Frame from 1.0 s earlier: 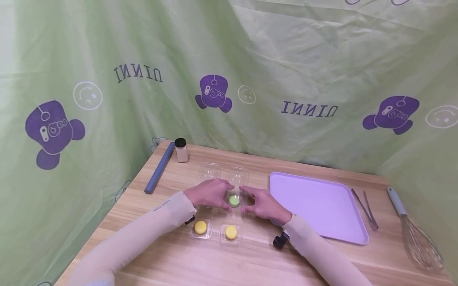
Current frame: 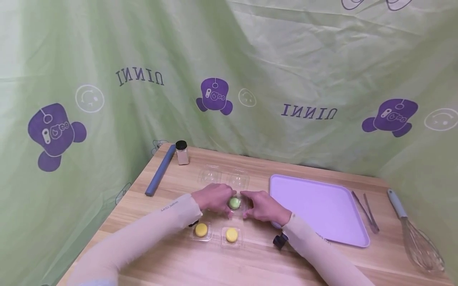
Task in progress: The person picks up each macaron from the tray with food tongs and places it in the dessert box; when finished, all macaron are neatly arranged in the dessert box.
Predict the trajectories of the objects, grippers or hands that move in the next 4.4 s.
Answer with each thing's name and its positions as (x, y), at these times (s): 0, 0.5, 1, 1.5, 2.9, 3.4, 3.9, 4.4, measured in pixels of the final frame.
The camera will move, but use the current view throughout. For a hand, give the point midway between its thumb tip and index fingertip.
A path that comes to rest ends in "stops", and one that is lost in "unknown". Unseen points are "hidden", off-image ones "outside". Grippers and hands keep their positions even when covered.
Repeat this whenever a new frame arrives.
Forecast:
clear plastic dome lid: (210, 174) (210, 174) (210, 174) (210, 174) (211, 174) (212, 171) (215, 159) (222, 161)
left hand: (232, 210) (233, 205) (235, 202) (215, 150) (205, 173) (209, 172) (211, 158) (216, 153)
right hand: (241, 206) (242, 205) (246, 200) (277, 157) (218, 171) (218, 173) (220, 159) (237, 155)

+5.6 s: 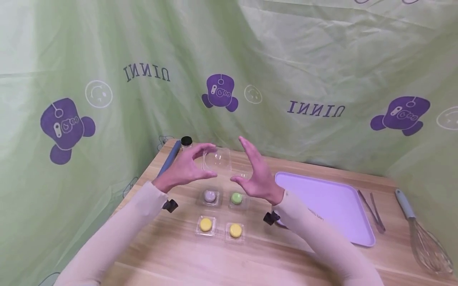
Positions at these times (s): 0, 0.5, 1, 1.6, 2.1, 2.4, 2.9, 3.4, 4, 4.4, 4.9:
clear plastic dome lid: (217, 162) (215, 191) (211, 211) (206, 218) (206, 221) (205, 225) stops
left hand: (217, 162) (214, 192) (211, 212) (207, 219) (205, 223) (203, 226) (202, 228) (201, 228) (201, 226) (201, 190) (234, 169)
right hand: (235, 160) (222, 192) (217, 213) (212, 219) (212, 224) (210, 227) (208, 230) (208, 229) (210, 230) (229, 186) (256, 173)

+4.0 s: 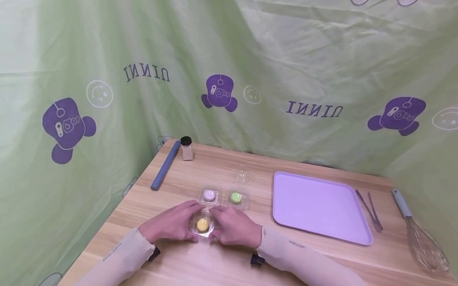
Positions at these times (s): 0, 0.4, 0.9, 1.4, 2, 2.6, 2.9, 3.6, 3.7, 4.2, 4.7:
clear plastic dome lid: (243, 176) (243, 176) (243, 176) (243, 176) (245, 175) (246, 170) (247, 163) (251, 157) stops
left hand: (201, 225) (201, 189) (233, 169) (235, 173) (242, 176) (243, 169) (244, 164) (243, 150) (245, 155) (247, 160) (247, 160)
right hand: (210, 229) (228, 185) (256, 173) (252, 177) (248, 176) (248, 171) (251, 166) (259, 154) (257, 157) (256, 159) (256, 161)

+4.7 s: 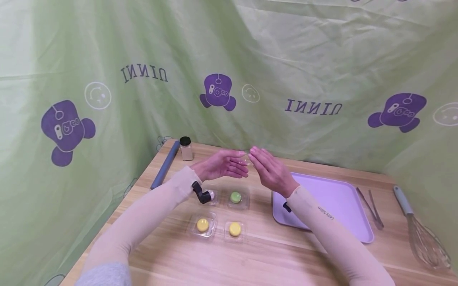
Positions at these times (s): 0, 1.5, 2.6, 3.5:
clear plastic dome lid: (245, 159) (244, 188) (235, 226) (237, 222)
left hand: (245, 159) (241, 191) (230, 230) (232, 228)
right hand: (254, 160) (250, 191) (239, 227) (241, 225)

